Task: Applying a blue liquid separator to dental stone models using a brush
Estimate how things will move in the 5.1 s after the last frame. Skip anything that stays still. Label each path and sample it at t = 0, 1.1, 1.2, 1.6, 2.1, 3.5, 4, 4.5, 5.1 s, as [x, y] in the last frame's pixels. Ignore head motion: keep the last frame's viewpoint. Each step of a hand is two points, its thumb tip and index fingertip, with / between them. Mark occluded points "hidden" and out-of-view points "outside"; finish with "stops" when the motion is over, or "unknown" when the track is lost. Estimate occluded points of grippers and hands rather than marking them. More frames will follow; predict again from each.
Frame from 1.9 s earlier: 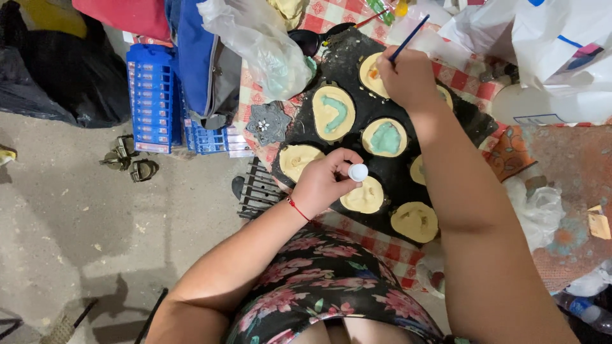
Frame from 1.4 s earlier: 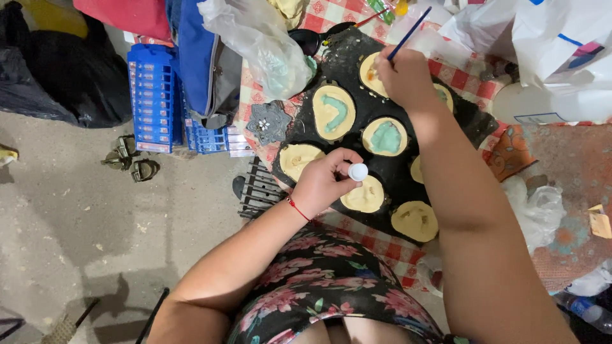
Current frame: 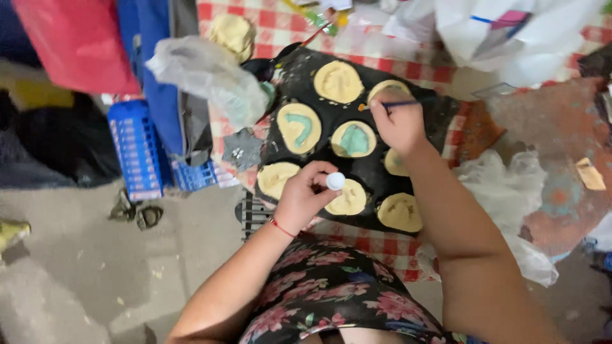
left hand: [341, 193]/[335, 173] [346, 241]/[348, 213] [356, 247]/[360, 222] [379, 306]/[397, 281] [373, 321]/[389, 297] [406, 300]/[412, 263] [343, 243]/[342, 218] [360, 220]/[359, 199] [356, 195]/[350, 169]
right hand: [376, 101]/[374, 108] [531, 138]/outside outside/[583, 147] [439, 273]/[518, 297] [468, 284]/[505, 300] [444, 260]/[524, 277] [558, 93]/outside [510, 73]/[576, 58] [405, 199]/[397, 187]

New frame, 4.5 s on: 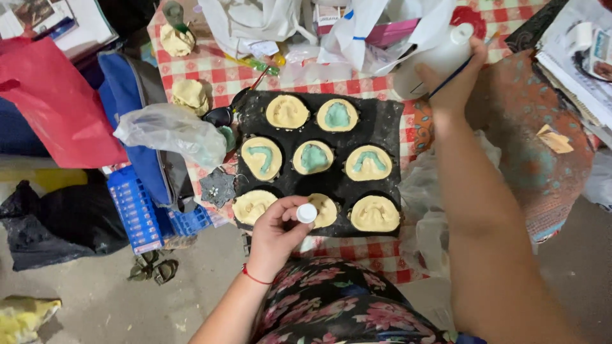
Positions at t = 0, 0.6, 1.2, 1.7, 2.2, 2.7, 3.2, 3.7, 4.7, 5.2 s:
left hand: [312, 223]/[307, 203] [310, 201]/[300, 180] [301, 190]/[292, 172] [294, 194]/[286, 177] [296, 200]/[291, 182] [294, 201]/[288, 183] [292, 203]/[286, 185] [292, 205]/[286, 187] stops
right hand: [423, 66]/[469, 40] [340, 193]/[332, 185] [308, 178]/[306, 179] [294, 100]/[300, 104] [288, 83]/[308, 99] [294, 89]/[301, 94] [279, 90]/[292, 86] [283, 88]/[285, 89] [292, 100]/[281, 102] [279, 99]/[274, 102]

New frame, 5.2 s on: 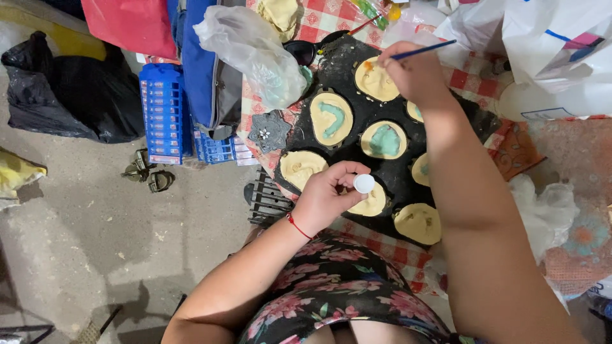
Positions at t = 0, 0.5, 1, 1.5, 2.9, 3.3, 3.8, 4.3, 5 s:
right hand: [386, 64]/[378, 65] [399, 66]/[387, 66] [406, 60]/[400, 65] [407, 68]/[418, 93] [411, 58]/[408, 73] [405, 46]/[398, 56] [391, 58]/[386, 60] [382, 55]/[376, 58] [412, 37]/[411, 33]

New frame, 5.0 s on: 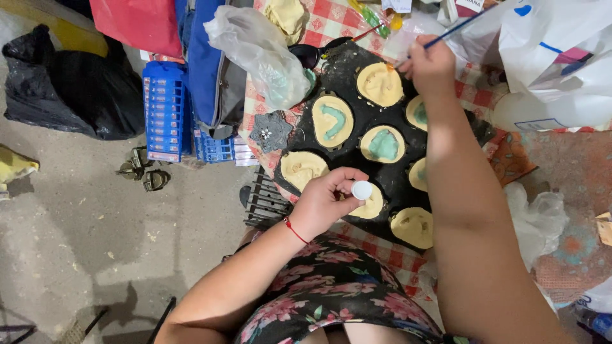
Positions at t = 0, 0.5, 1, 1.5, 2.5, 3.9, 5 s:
right hand: [414, 46]/[412, 42] [428, 66]/[421, 82] [408, 79]/[402, 88] [381, 70]/[381, 73] [379, 78]/[372, 83] [394, 68]/[391, 71] [420, 82]/[416, 88]

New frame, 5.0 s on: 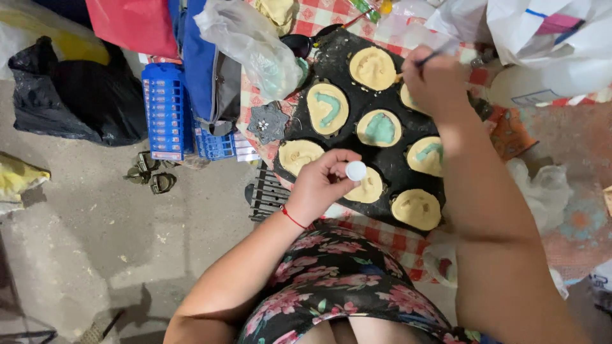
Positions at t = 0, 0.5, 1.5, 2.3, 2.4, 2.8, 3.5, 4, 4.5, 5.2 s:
left hand: [358, 183]/[359, 161] [380, 180]/[380, 155] [384, 183]/[383, 159] [384, 196]/[387, 178] [385, 196]/[387, 179] [381, 197]/[383, 179] [378, 197]/[380, 177] [373, 182]/[372, 159] [379, 183]/[378, 158] [372, 188]/[374, 168]
right hand: [410, 61]/[407, 68] [409, 188]/[399, 181] [448, 89]/[440, 99] [444, 71]/[439, 73] [447, 71]/[443, 75] [423, 63]/[429, 83] [430, 54]/[439, 68] [434, 98]/[429, 105] [407, 183]/[399, 182] [437, 72]/[431, 77]

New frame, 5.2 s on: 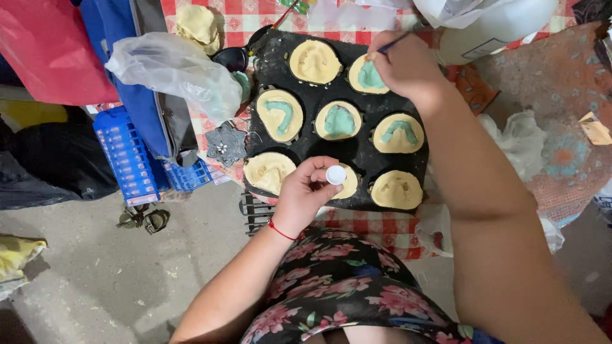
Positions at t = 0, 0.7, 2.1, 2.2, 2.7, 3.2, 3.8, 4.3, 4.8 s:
left hand: [341, 187]/[337, 166] [340, 188]/[336, 169] [342, 192]/[337, 172] [340, 192]/[334, 171] [345, 192]/[340, 171] [345, 176]/[337, 151] [349, 176]/[343, 151] [348, 184]/[342, 161] [350, 183]/[345, 163]
right hand: [375, 52]/[372, 58] [382, 56]/[391, 66] [389, 39]/[385, 46] [402, 52]/[398, 64] [404, 89]/[399, 91] [404, 135]/[395, 132] [376, 173]/[365, 169] [403, 60]/[401, 72] [405, 55]/[402, 68]

